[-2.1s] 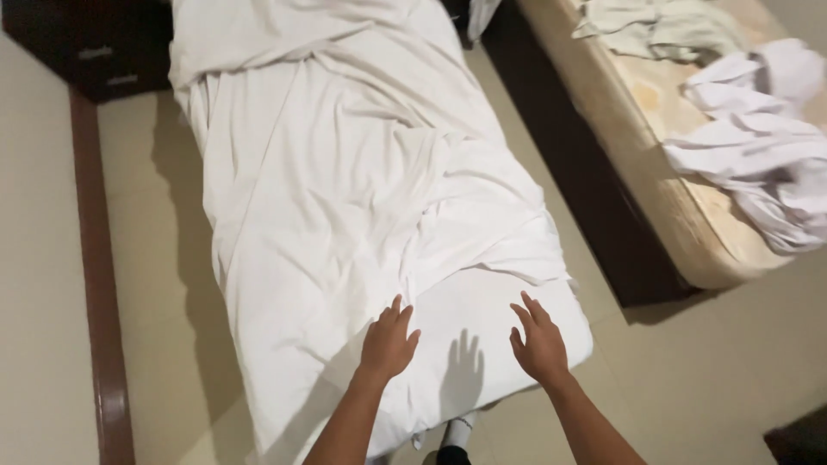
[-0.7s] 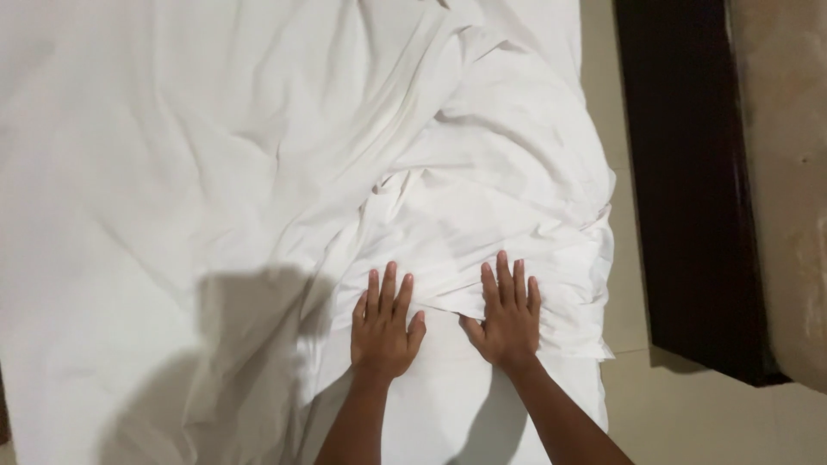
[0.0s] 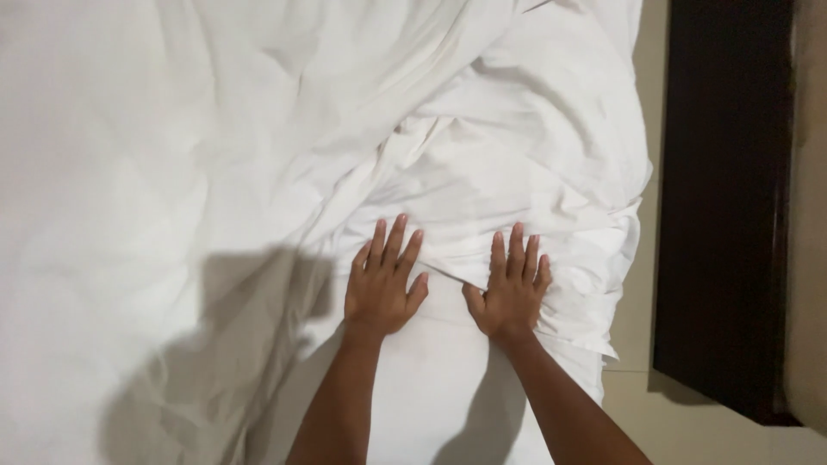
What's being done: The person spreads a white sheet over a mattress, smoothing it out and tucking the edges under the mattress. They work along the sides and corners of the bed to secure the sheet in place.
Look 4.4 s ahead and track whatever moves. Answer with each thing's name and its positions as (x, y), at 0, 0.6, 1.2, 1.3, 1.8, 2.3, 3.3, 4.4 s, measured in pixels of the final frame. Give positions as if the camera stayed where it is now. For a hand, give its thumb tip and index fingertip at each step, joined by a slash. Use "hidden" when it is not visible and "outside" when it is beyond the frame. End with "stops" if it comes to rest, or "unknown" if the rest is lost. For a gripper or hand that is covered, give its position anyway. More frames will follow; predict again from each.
white bed sheet: (329, 84) (307, 39) outside outside (285, 45) (267, 48) (238, 57) (253, 64)
left hand: (423, 274)/(419, 229) (396, 251)/(391, 204) (356, 220)/(390, 178) (347, 230)/(375, 188) (299, 395)/(326, 359) (285, 379)/(298, 341) (256, 402)/(267, 385) (228, 385)/(227, 352)
right hand: (471, 283)/(501, 234) (452, 263)/(450, 223) (415, 343)/(414, 304) (408, 366)/(407, 324) (353, 426)/(384, 357) (292, 416)/(307, 351) (293, 431)/(338, 363) (289, 388)/(310, 344)

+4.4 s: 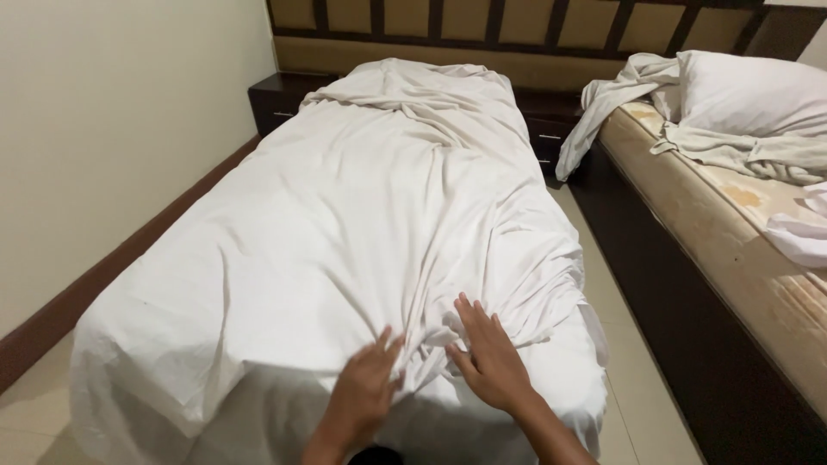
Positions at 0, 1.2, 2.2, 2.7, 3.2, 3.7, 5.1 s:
white bed sheet: (381, 207) (375, 207) (401, 203) (423, 200) (423, 201) (429, 196) (397, 222)
left hand: (398, 373)/(399, 336) (479, 341)/(473, 317) (578, 386)/(562, 341) (586, 391)/(569, 346) (573, 408)/(579, 372) (564, 397)/(572, 377) (578, 429)/(584, 418)
right hand: (450, 348)/(460, 300) (540, 342)/(532, 322) (574, 358)/(567, 329) (607, 381)/(596, 358) (638, 440)/(632, 424) (572, 409)/(573, 371) (617, 449)/(588, 411)

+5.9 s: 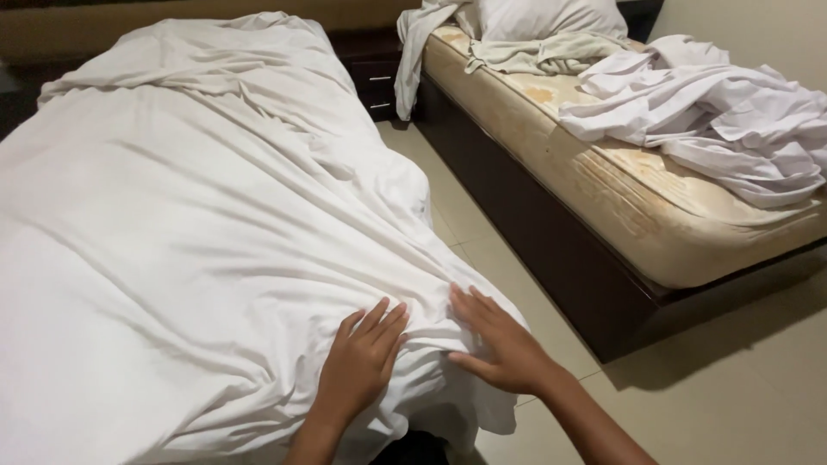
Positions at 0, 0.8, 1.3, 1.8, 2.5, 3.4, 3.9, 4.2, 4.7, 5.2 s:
white bed sheet: (194, 213) (188, 215) (191, 227) (189, 236) (195, 225) (196, 230) (195, 227) (206, 223) (213, 228) (205, 231)
left hand: (403, 340)/(406, 313) (401, 370)/(402, 325) (370, 364)/(351, 315) (353, 362)/(357, 334) (411, 354)/(397, 320) (426, 360)/(409, 316) (396, 335)/(390, 315) (447, 319)/(422, 288) (428, 328)/(435, 321) (416, 323)/(415, 308)
right hand: (451, 361)/(452, 293) (442, 383)/(410, 337) (422, 364)/(419, 308) (417, 350)/(403, 320) (433, 352)/(424, 314) (440, 340)/(424, 321) (414, 414)/(404, 398) (458, 339)/(454, 328) (453, 337)/(453, 291) (431, 391)/(418, 382)

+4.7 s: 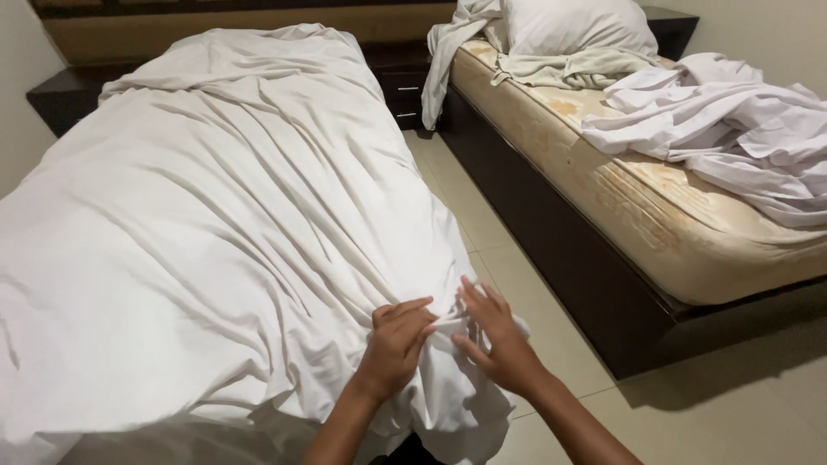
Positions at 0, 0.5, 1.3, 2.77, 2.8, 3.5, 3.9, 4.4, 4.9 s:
left hand: (431, 327)/(438, 320) (419, 320)/(419, 307) (422, 323)/(430, 303) (367, 345)/(360, 307) (356, 348)/(349, 308) (305, 363)/(309, 347) (332, 353)/(312, 325) (349, 350)/(348, 317) (328, 341)/(318, 353)
right hand: (455, 338)/(458, 293) (431, 390)/(419, 379) (452, 345)/(454, 300) (427, 368)/(423, 322) (423, 369)/(420, 322) (379, 392)/(373, 320) (392, 373)/(382, 322) (397, 371)/(396, 311) (397, 376)/(406, 309)

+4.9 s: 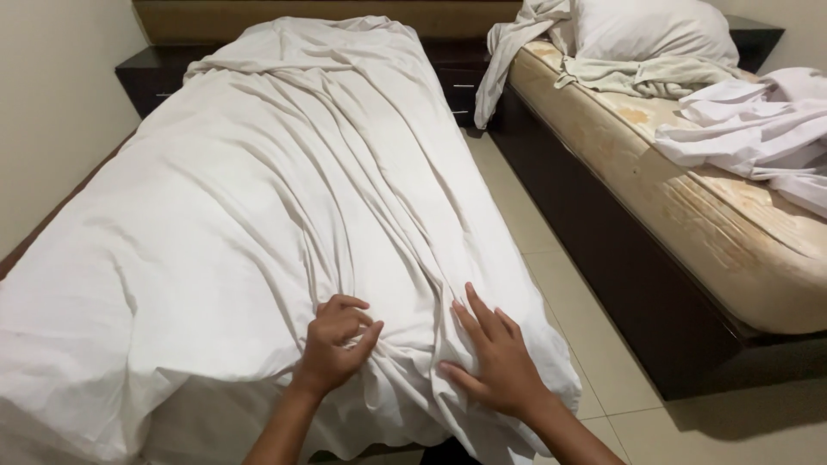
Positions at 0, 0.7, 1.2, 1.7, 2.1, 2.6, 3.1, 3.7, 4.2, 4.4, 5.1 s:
white bed sheet: (310, 209) (307, 209) (304, 211) (302, 212) (301, 201) (296, 185) (302, 177) (299, 189) (298, 212) (302, 214) (318, 208)
left hand: (377, 325)/(367, 336) (366, 316)/(351, 328) (387, 333)/(390, 297) (405, 364)/(403, 313) (390, 338)/(371, 351) (402, 333)/(395, 338) (410, 334)/(410, 293) (411, 336)/(401, 312) (415, 339)/(400, 291) (413, 335)/(399, 288) (411, 335)/(400, 298)
right hand: (443, 369)/(457, 304) (440, 366)/(451, 302) (438, 364)/(449, 302) (438, 364)/(450, 304) (445, 375)/(443, 316) (442, 372)/(454, 303) (450, 365)/(463, 305) (465, 352)/(453, 319) (487, 373)/(475, 352) (521, 333)/(514, 300) (550, 333)/(537, 307)

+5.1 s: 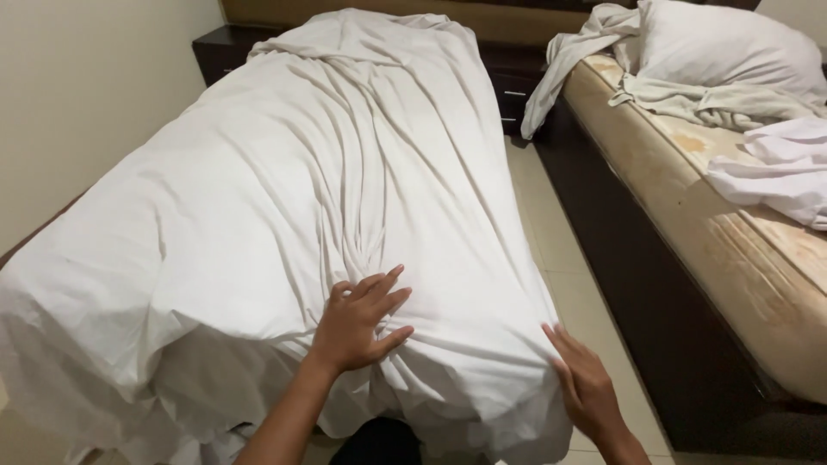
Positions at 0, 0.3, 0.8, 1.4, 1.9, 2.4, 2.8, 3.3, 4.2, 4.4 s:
white bed sheet: (342, 194) (341, 190) (349, 192) (333, 200) (343, 208) (341, 209) (330, 204) (328, 201) (327, 207) (326, 209)
left hand: (409, 331)/(406, 293) (407, 329)/(404, 293) (398, 321)/(396, 274) (315, 311)/(290, 289) (234, 331)/(214, 312) (228, 332)/(212, 302) (327, 318)/(292, 288) (284, 309)/(262, 285) (349, 318)/(309, 284) (362, 330)/(335, 287)
right hand: (557, 359)/(548, 330) (545, 368)/(552, 336) (404, 357)/(413, 295) (400, 354)/(413, 300) (403, 355)/(416, 303) (407, 355)/(420, 305) (405, 355)/(417, 305) (407, 350)/(421, 303) stops

